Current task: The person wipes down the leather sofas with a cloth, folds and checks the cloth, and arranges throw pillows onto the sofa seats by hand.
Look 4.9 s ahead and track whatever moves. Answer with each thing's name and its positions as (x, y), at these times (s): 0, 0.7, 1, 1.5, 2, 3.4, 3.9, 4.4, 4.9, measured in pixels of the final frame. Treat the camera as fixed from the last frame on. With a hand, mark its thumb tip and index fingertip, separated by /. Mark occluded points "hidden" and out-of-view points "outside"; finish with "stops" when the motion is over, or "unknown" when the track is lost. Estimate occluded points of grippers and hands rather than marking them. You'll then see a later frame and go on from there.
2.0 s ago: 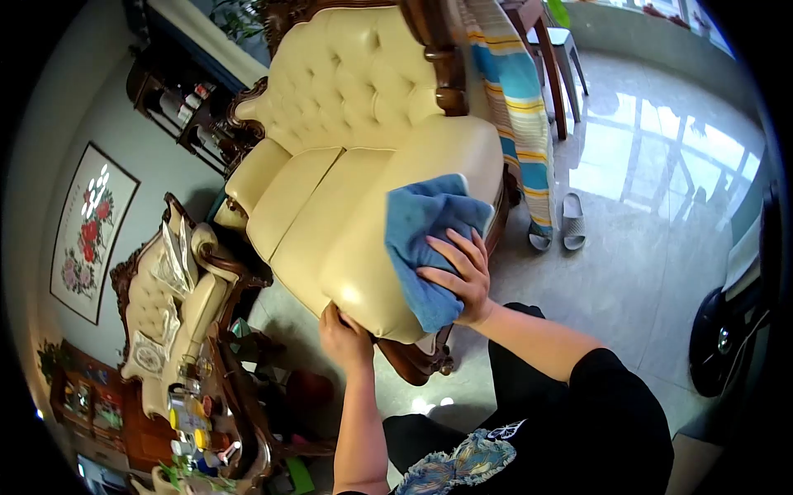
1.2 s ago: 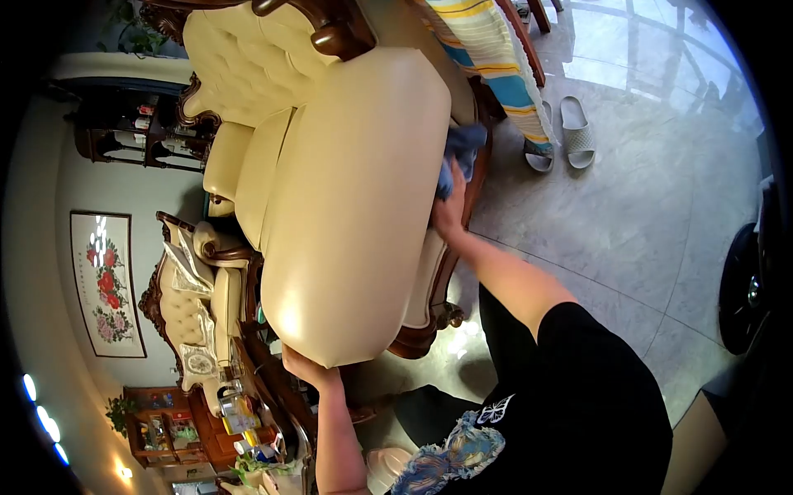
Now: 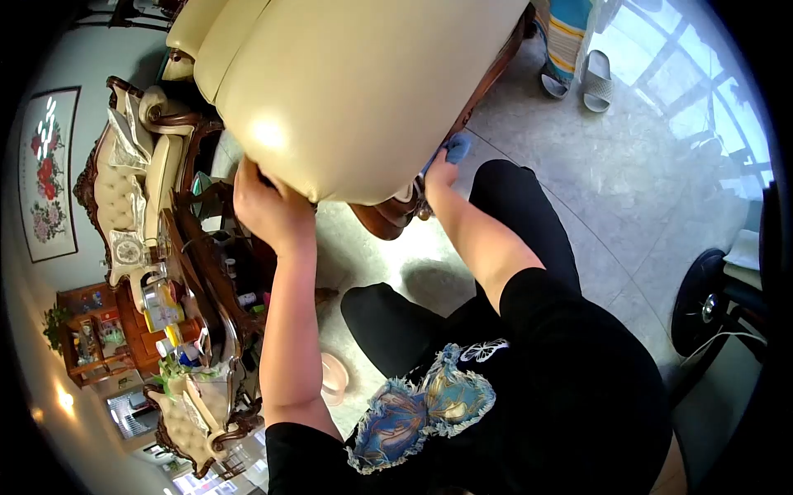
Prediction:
blue cloth with white trim: (456, 148) (413, 238) (390, 226) (446, 183) (257, 80) outside (240, 39) (234, 129) outside
left hand: (268, 154)/(268, 147) (261, 154)/(259, 143) (262, 155)/(261, 154) (258, 162)/(257, 158) (256, 163)/(252, 152) (259, 162)/(257, 157) (259, 162)/(258, 156) (261, 162)/(258, 159) (261, 160)/(254, 149)
right hand: (442, 147)/(445, 156) (411, 220)/(411, 221) (392, 198)/(377, 207) (458, 157)/(449, 152) (343, 123)/(251, 72) outside (252, 47)/(275, 10) (305, 137)/(231, 127) outside

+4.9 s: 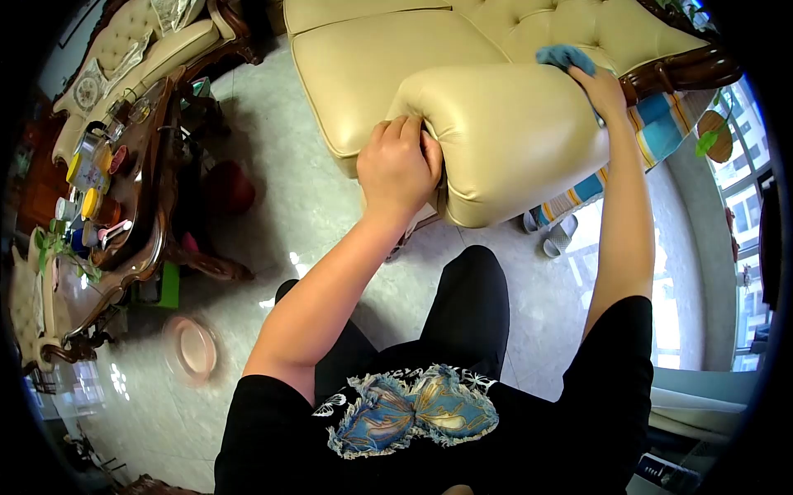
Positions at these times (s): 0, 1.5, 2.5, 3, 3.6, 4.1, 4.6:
blue cloth with white trim: (567, 59) (376, 123) (399, 167) (391, 193) (384, 176) (398, 192) (328, 185)
left hand: (423, 135)/(420, 123) (339, 182)/(330, 166) (425, 163)/(405, 123) (380, 183)/(360, 158) (421, 161)/(414, 134) (369, 172)/(364, 157) (339, 184)/(308, 164)
right hand: (569, 71)/(580, 72) (364, 158)/(368, 137) (467, 59)/(465, 67) (457, 57)/(460, 70) (462, 59)/(457, 67) (465, 55)/(464, 65) (467, 53)/(467, 60)

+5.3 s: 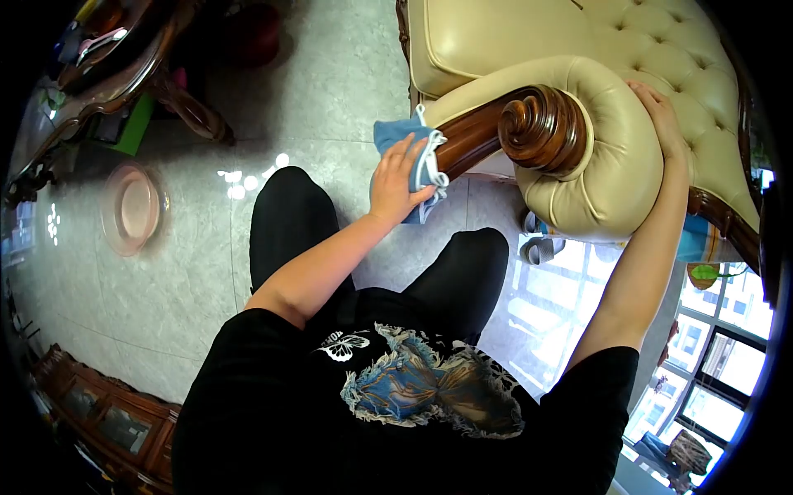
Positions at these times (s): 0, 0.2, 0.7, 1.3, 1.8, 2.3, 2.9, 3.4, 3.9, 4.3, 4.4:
blue cloth with white trim: (413, 161) (438, 127) (417, 154) (395, 179) (405, 195) (425, 72) (639, 136) (651, 149) (674, 153) (687, 146) (688, 148)
left hand: (434, 189)/(427, 139) (479, 168)/(483, 114) (446, 176)/(435, 134) (388, 145)/(409, 144) (387, 161)/(406, 165) (423, 36)/(421, 26) (671, 153)/(653, 120) (675, 171)/(667, 137) (679, 179)/(687, 156) (689, 173)/(691, 148) (689, 174)/(691, 148)
right hand: (634, 84)/(623, 84) (634, 84)/(622, 85) (638, 85)/(627, 86) (646, 88)/(634, 85) (637, 89)/(624, 89) (642, 94)/(632, 89) (698, 128)/(696, 117) (694, 124)/(687, 114) (682, 150)/(677, 147) (687, 157)/(687, 154) (684, 156)/(685, 152)

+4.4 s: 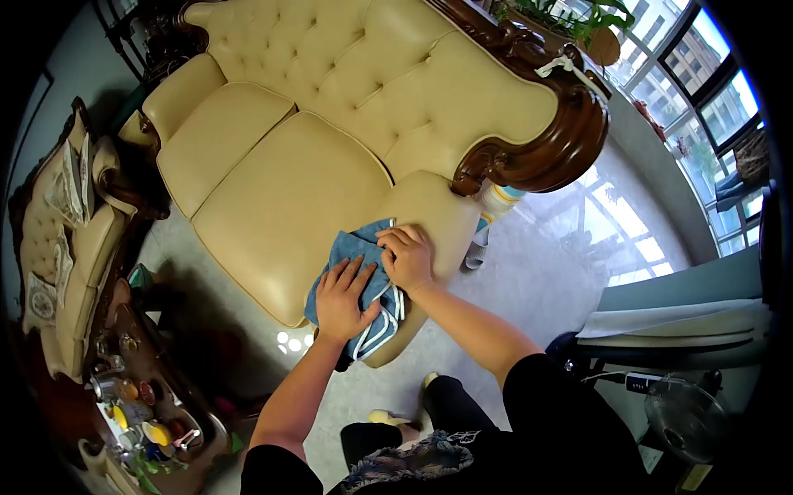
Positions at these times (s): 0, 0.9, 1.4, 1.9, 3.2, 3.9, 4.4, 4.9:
blue cloth with white trim: (364, 287) (365, 309) (549, 253) (626, 163) (741, 170) (736, 105) (689, 211) (710, 169)
left hand: (380, 298)/(372, 266) (382, 339)/(381, 305) (502, 194)/(529, 202) (500, 30)/(561, 97) unknown
right hand: (387, 248)/(385, 245) (487, 384)/(480, 376) (581, 275)/(548, 275) (659, 169)/(631, 161) (754, 204)/(744, 201) unknown

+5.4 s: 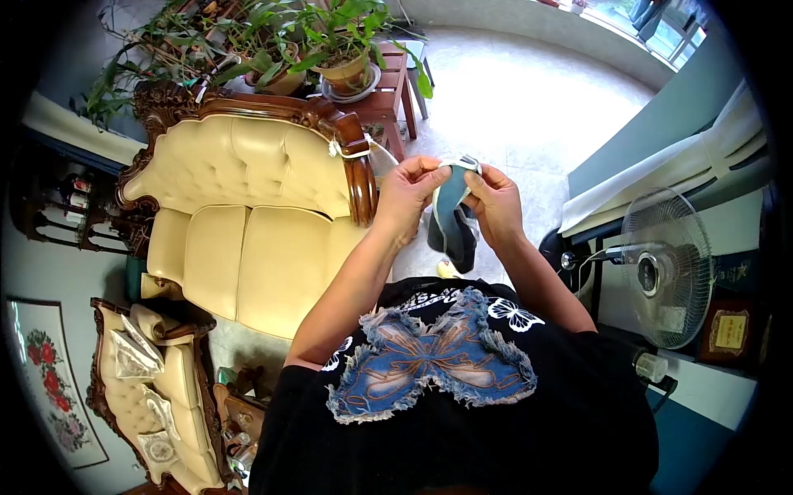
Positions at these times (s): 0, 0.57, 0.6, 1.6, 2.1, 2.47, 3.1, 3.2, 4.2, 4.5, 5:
blue cloth with white trim: (452, 210) (451, 176) (451, 173) (450, 204) (481, 195) (466, 154) (460, 172) (449, 173) (424, 151) (453, 190) (481, 204)
left hand: (447, 170)/(446, 169) (446, 172)/(443, 173) (449, 173)/(445, 173) (435, 210)/(433, 194) (381, 193)/(383, 188) (363, 160)/(370, 138) (340, 168)/(334, 159) (330, 154)/(332, 150) (450, 175)/(442, 146) (427, 178)/(414, 163) (450, 233)/(451, 211)
right hand: (467, 171)/(464, 163) (469, 175)/(468, 167) (467, 175)/(466, 166) (477, 172)/(472, 169) (563, 141)/(559, 134) (572, 131)/(567, 121) (589, 116)/(580, 102) (573, 112)/(564, 102) (445, 149)/(445, 134) (471, 161)/(464, 152) (509, 170)/(500, 162)

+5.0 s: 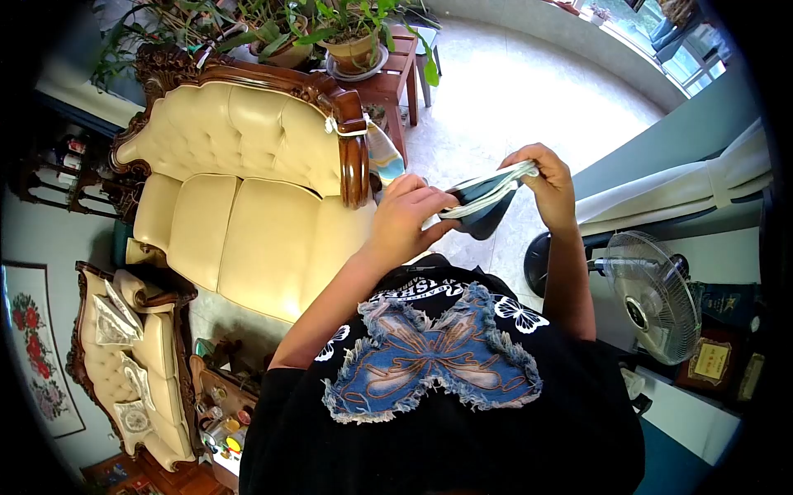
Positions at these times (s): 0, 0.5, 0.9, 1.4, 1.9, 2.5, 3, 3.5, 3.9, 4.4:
blue cloth with white trim: (486, 202) (487, 202) (483, 201) (461, 199) (433, 149) (414, 196) (418, 204) (391, 194) (398, 172) (426, 102)
left hand: (450, 227)/(454, 205) (446, 226)/(450, 212) (439, 220)/(441, 207) (416, 209)/(404, 195) (408, 164)/(416, 152) (393, 194)/(384, 180) (388, 218)/(382, 193) (381, 185)/(366, 179) (377, 159)/(363, 163) (375, 164)/(374, 166)
right hand: (518, 171)/(511, 162) (524, 171)/(522, 161) (520, 174)/(516, 165) (507, 170)/(503, 161) (495, 98)/(465, 93) (450, 182)/(452, 146) (455, 200)/(448, 173) (414, 233)/(430, 150) (409, 231)/(412, 161) (427, 111)/(434, 89)

